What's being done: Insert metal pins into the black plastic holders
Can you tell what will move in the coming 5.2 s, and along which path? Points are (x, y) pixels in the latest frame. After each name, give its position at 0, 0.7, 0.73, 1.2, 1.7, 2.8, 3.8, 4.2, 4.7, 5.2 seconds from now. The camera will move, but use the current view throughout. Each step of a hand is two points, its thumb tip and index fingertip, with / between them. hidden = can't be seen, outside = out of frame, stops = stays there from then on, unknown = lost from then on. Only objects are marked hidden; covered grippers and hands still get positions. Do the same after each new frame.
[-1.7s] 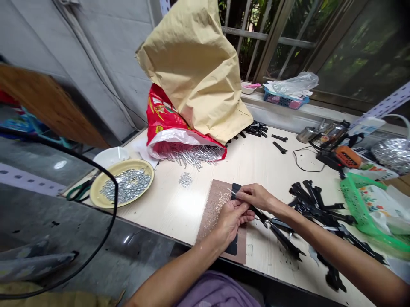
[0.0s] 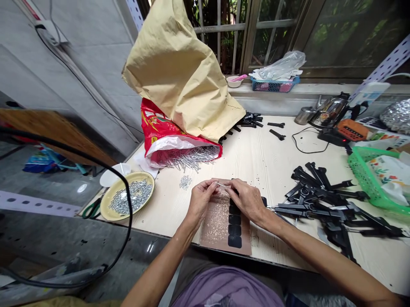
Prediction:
black plastic holder with metal pin: (236, 191) (241, 193) (241, 193) (250, 191) (249, 208) (245, 211) (243, 208) (245, 205) (245, 206) (252, 191)
left hand: (218, 184)/(218, 181) (225, 185)/(223, 185) (225, 186)/(223, 185) (225, 187)/(223, 187) (219, 190)/(218, 191) (227, 203)/(227, 199) (222, 199)/(225, 198) (228, 200)/(228, 198) (231, 200)/(230, 200) (220, 190)/(223, 182)
right hand: (228, 189)/(225, 186) (234, 190)/(233, 192) (234, 190)/(234, 193) (243, 188)/(240, 189) (246, 206)/(246, 209) (236, 208)/(233, 205) (234, 206)/(232, 205) (237, 204)/(236, 203) (238, 204)/(238, 205) (239, 189)/(240, 190)

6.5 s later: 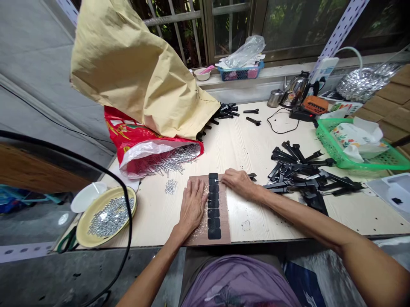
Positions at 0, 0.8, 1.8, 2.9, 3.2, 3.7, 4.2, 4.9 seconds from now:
black plastic holder with metal pin: (234, 179) (234, 177) (230, 199) (235, 182) (234, 179) (234, 190) (234, 196) (232, 190)
left hand: (206, 195)/(204, 181) (205, 196)/(201, 182) (204, 195)/(202, 182) (203, 188)/(205, 182) (202, 188)/(204, 182) stops
right hand: (223, 180)/(224, 181) (222, 186)/(223, 190) (220, 201)/(223, 204) (227, 184)/(231, 185) (228, 180)/(229, 180) (223, 189)/(230, 190) (226, 192)/(233, 193) (225, 191)/(231, 194)

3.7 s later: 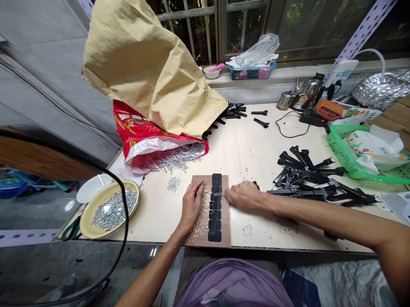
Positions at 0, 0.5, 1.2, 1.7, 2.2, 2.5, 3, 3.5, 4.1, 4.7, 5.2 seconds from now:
left hand: (203, 187)/(205, 180) (203, 186)/(204, 179) (202, 187)/(205, 180) (214, 189)/(216, 188) (211, 186)/(212, 195) (210, 187)/(211, 187) (215, 187)/(216, 184) (217, 187)/(217, 185) (216, 187)/(217, 188) stops
right hand: (227, 190)/(234, 192) (229, 193)/(236, 195) (228, 193)/(233, 195) (229, 195)/(233, 197) (228, 195)/(235, 198) (230, 190)/(228, 187) (228, 192)/(222, 187) (230, 190)/(230, 189) stops

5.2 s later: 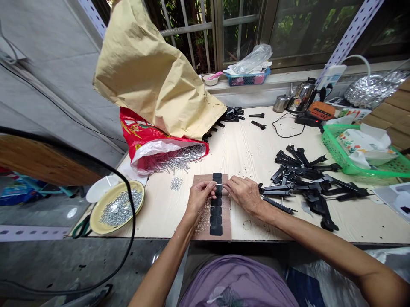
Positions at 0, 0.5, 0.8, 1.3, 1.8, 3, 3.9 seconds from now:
black plastic holder with metal pin: (236, 187) (236, 188) (237, 188) (236, 185) (233, 201) (237, 187) hidden
bunch of black plastic holders: hidden hidden hidden hidden hidden (287, 182) (291, 167)
left hand: (216, 183)/(216, 186) (217, 184)/(217, 188) (218, 184)/(218, 189) (217, 183)/(217, 189) (201, 180)/(200, 174) (202, 180)/(201, 174) (280, 181)/(281, 158)
right hand: (226, 186)/(227, 186) (226, 186)/(228, 187) (225, 187)/(227, 187) (226, 186)/(226, 186) (223, 194)/(224, 198) (230, 187)/(230, 187) (294, 184)/(289, 163)

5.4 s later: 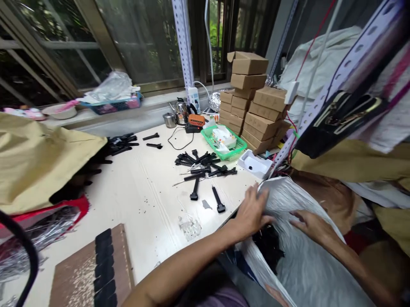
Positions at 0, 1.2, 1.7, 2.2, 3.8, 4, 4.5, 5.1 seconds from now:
bunch of black plastic holders: (197, 162) (175, 168) (231, 173) (263, 242) hidden hidden hidden hidden
bunch of black plastic holders: hidden hidden hidden (214, 173) (176, 164) (175, 165) (269, 174) (272, 243)
left hand: (271, 220)/(264, 188) (171, 176)/(174, 175) (217, 181)/(221, 179) (241, 199)/(244, 193) (173, 159)/(175, 162) (172, 159)/(174, 161) (270, 180)/(269, 175) (229, 192)/(229, 182)
right hand: (290, 219)/(285, 213) (187, 168)/(185, 165) (244, 173)/(239, 172) (280, 206)/(272, 191) (178, 159)/(176, 157) (179, 159)/(176, 156) (275, 177)/(271, 163) (285, 204)/(277, 193)

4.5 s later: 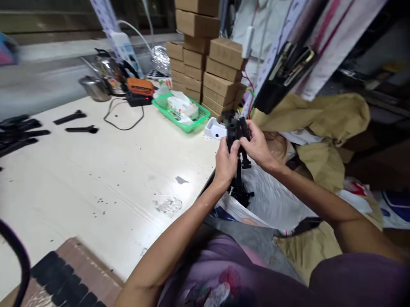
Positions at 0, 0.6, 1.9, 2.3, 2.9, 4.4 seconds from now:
bunch of black plastic holders: (236, 136) (243, 194) hidden hidden hidden hidden
left hand: (237, 142)/(235, 138) (201, 163)/(199, 154) unknown
right hand: (241, 139)/(236, 126) (250, 161)/(243, 154) unknown

